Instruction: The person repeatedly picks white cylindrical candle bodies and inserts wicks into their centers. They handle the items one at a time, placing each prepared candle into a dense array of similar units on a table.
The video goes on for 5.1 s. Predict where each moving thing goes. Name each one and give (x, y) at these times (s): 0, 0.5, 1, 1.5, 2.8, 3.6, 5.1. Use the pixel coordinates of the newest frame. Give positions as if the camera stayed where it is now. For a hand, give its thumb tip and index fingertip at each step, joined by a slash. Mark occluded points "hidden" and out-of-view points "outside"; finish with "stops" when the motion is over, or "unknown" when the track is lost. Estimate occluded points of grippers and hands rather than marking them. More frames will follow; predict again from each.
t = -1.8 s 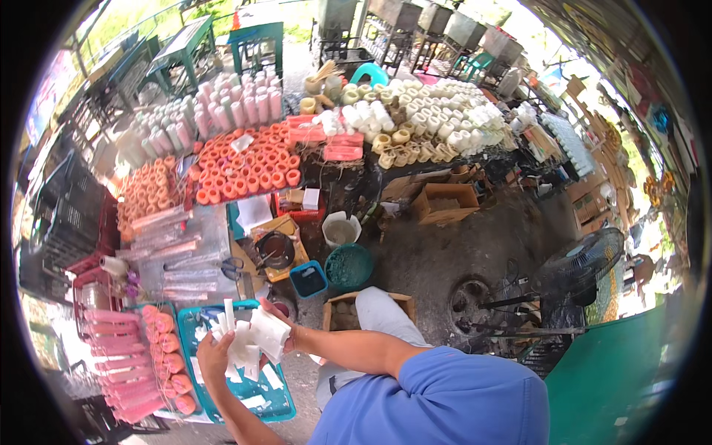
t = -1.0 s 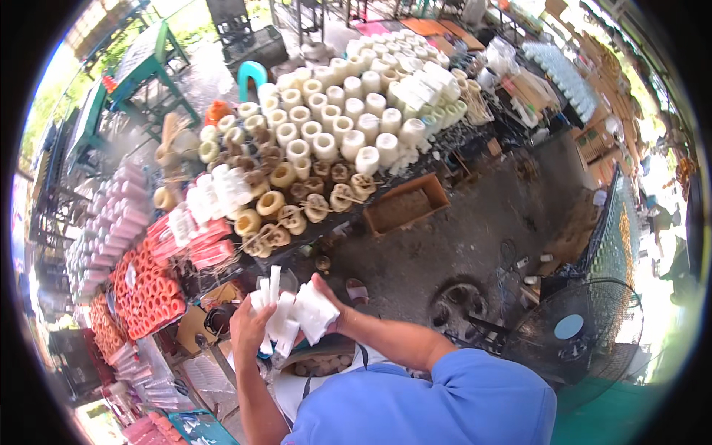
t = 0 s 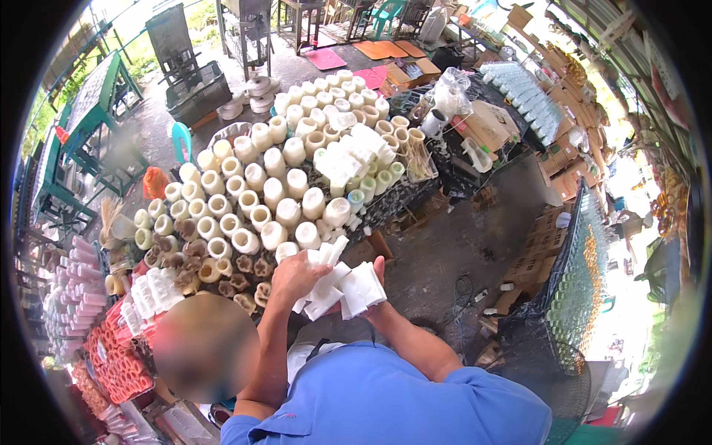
bunch of white wax slabs: (339, 285) (423, 211) (420, 155) (402, 158) (406, 155) (411, 146) (411, 146)
long white wax piece: hidden hidden hidden hidden hidden (400, 187) (275, 210)
left hand: (330, 269)/(306, 264) (422, 195)/(393, 186) (406, 153)/(393, 155) (397, 162)/(374, 157) (401, 160)/(388, 160) (404, 196)/(397, 197) (255, 228)/(255, 225)
right hand: (385, 256)/(328, 264) (463, 194)/(417, 192) (432, 125)/(409, 141) (402, 149)/(406, 139) (399, 136)/(398, 129) (402, 186)/(391, 181) (273, 214)/(276, 207)

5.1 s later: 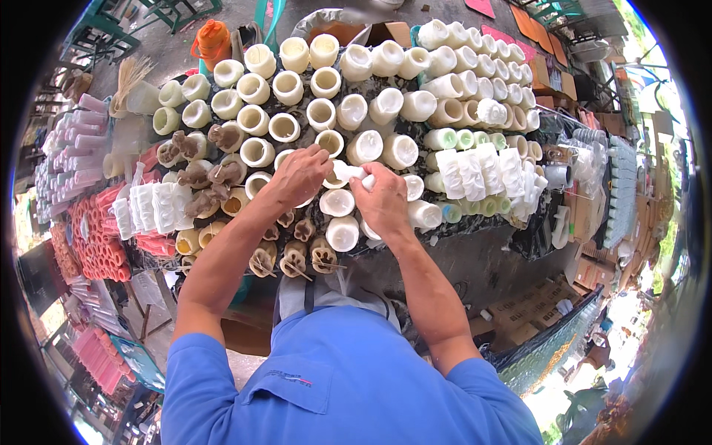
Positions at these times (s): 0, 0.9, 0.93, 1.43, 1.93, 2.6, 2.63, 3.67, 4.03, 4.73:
long white wax piece: (358, 175) (363, 190) (358, 190) (339, 177) (365, 182) (373, 236) (376, 232) (422, 276) (415, 279) (388, 284)
left hand: (319, 175)/(321, 172) (331, 172)/(329, 170) (332, 172)/(329, 170) (335, 170)/(332, 169) (346, 187)/(344, 175) (356, 240)/(354, 229) (359, 239)/(358, 228) (404, 282)/(401, 271) (396, 282)/(394, 272) (376, 283)/(372, 277)
right hand: (353, 181)/(362, 170) (356, 206)/(361, 192) (352, 205)/(358, 190) (336, 189)/(342, 175) (376, 194)/(375, 185) (362, 249)/(359, 240) (364, 251)/(362, 241) (410, 263)/(403, 260) (405, 273)/(401, 267) (380, 275)/(376, 270)

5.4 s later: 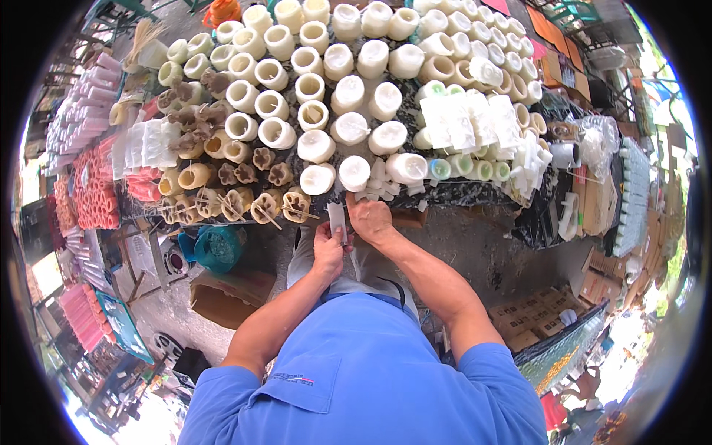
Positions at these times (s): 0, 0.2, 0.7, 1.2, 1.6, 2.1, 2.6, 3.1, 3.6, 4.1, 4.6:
long white wax piece: (337, 220) (338, 213) (343, 202) (345, 201) (345, 201) hidden hidden hidden hidden hidden hidden
small white wax chunk: hidden hidden hidden (378, 193) (383, 199) (324, 128) (316, 123) (315, 127) (325, 133) (337, 140) (315, 126)
left hand: (340, 224)/(335, 221) (339, 217)/(336, 214) (349, 213)/(353, 216) (355, 238)/(353, 234) (288, 134)/(294, 120) (313, 118)/(310, 116) stops
right hand: (352, 210)/(353, 189) (353, 212)/(352, 195) (383, 219)/(388, 213) (369, 200)/(381, 191) (386, 196)/(386, 196) (322, 136)/(330, 123) (311, 132)/(318, 117) (314, 141)/(314, 132) (307, 148)/(307, 131) (321, 147)/(319, 138) (307, 134)/(320, 123)

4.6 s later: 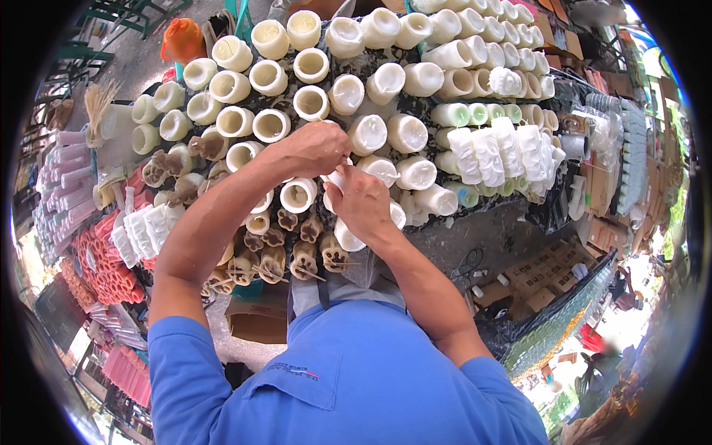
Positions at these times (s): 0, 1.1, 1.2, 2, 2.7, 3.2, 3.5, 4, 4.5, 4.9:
long white wax piece: hidden hidden hidden (377, 226) (364, 136) (332, 129) hidden hidden hidden hidden
left hand: (336, 160)/(331, 159) (336, 161)/(331, 158) (336, 160)/(331, 158) (377, 284)/(371, 276) (312, 127)/(309, 129) (315, 148)/(318, 142) (309, 140)/(321, 131) (302, 131)/(306, 128) (304, 129)/(308, 125) (306, 130)/(312, 127)
right hand: (330, 185)/(340, 170) (331, 194)/(337, 181) (330, 195)/(335, 184) (381, 232)/(382, 235) (374, 146)/(381, 132) (332, 137)/(334, 116) (406, 190)/(410, 174) (401, 231)/(403, 216) (400, 227)/(399, 217) (402, 225)/(412, 212)

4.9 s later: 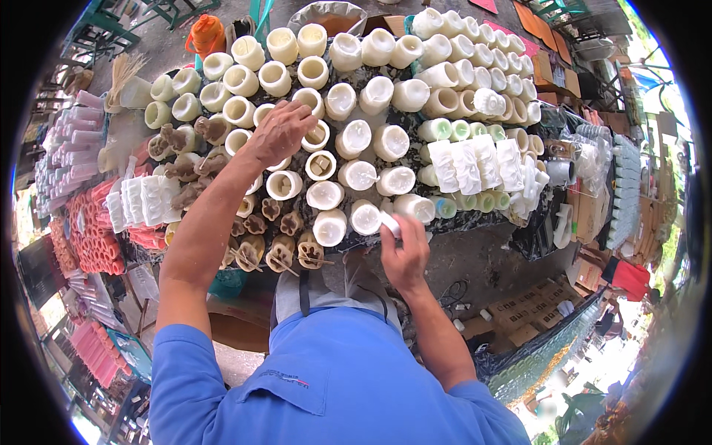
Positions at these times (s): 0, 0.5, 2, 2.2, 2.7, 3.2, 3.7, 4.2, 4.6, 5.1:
short white wax stick: (390, 224) (319, 141) hidden hidden hidden hidden hidden hidden hidden hidden
small white wax fragment: hidden hidden (392, 232) (390, 233) (372, 170) (318, 141) hidden hidden hidden hidden
flat white wax slab: hidden hidden hidden hidden hidden hidden hidden (536, 180) (545, 182) (417, 223)
left hand: (300, 129)/(306, 127) (307, 133)/(310, 128) (308, 129)/(307, 126) (308, 130)/(307, 127) (313, 132)/(310, 131) (318, 131)/(315, 129) (276, 161)/(272, 144) (264, 154)/(262, 152) (264, 152)/(263, 141) (412, 233)/(406, 221)
right hand: (378, 227)/(389, 215) (310, 150)/(317, 133) (381, 238)/(398, 229) (383, 235)/(397, 229) (365, 175)/(370, 162) (318, 152)/(320, 133) (375, 202)/(383, 191) (517, 191)/(532, 182) (543, 187)/(546, 186) (412, 236)/(415, 219)

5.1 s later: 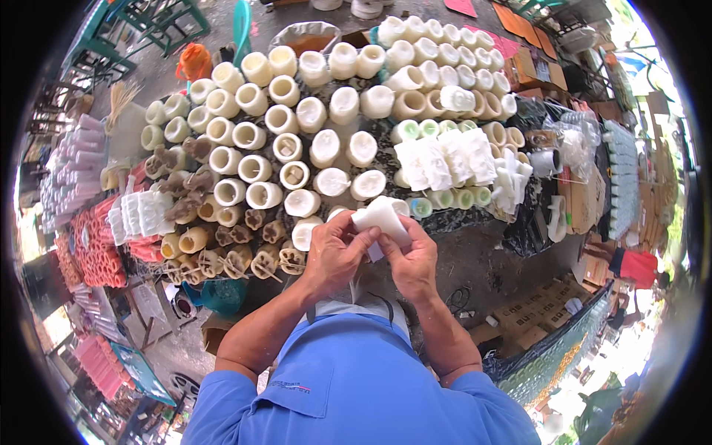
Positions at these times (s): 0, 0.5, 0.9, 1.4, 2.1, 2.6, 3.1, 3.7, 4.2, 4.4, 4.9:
flat white wax slab: (384, 220) (327, 201) (294, 180) (259, 169) (304, 200) (295, 208) (294, 214) (262, 217) stops
broken white wax strip: hidden (244, 231) (264, 183) (256, 182) (251, 171) hidden hidden hidden hidden hidden hidden
left hand: (377, 229)/(372, 219) (247, 222)/(246, 210) (267, 182)/(262, 178) (254, 178)/(250, 180) (250, 184)/(252, 171) (258, 170)/(262, 166) (262, 167)/(265, 160) (257, 181)/(255, 176) (250, 178)/(250, 174) (247, 180)/(247, 176) (255, 179)/(254, 175)
right hand: (380, 233)/(383, 218) (322, 211)/(325, 198) (295, 185)/(303, 177) (261, 178)/(264, 164) (303, 210)/(310, 199) (302, 209)/(302, 201) (296, 213)/(298, 206) (260, 210)/(268, 183) (266, 207)/(267, 181) (268, 207)/(266, 183) (274, 214)/(269, 209)

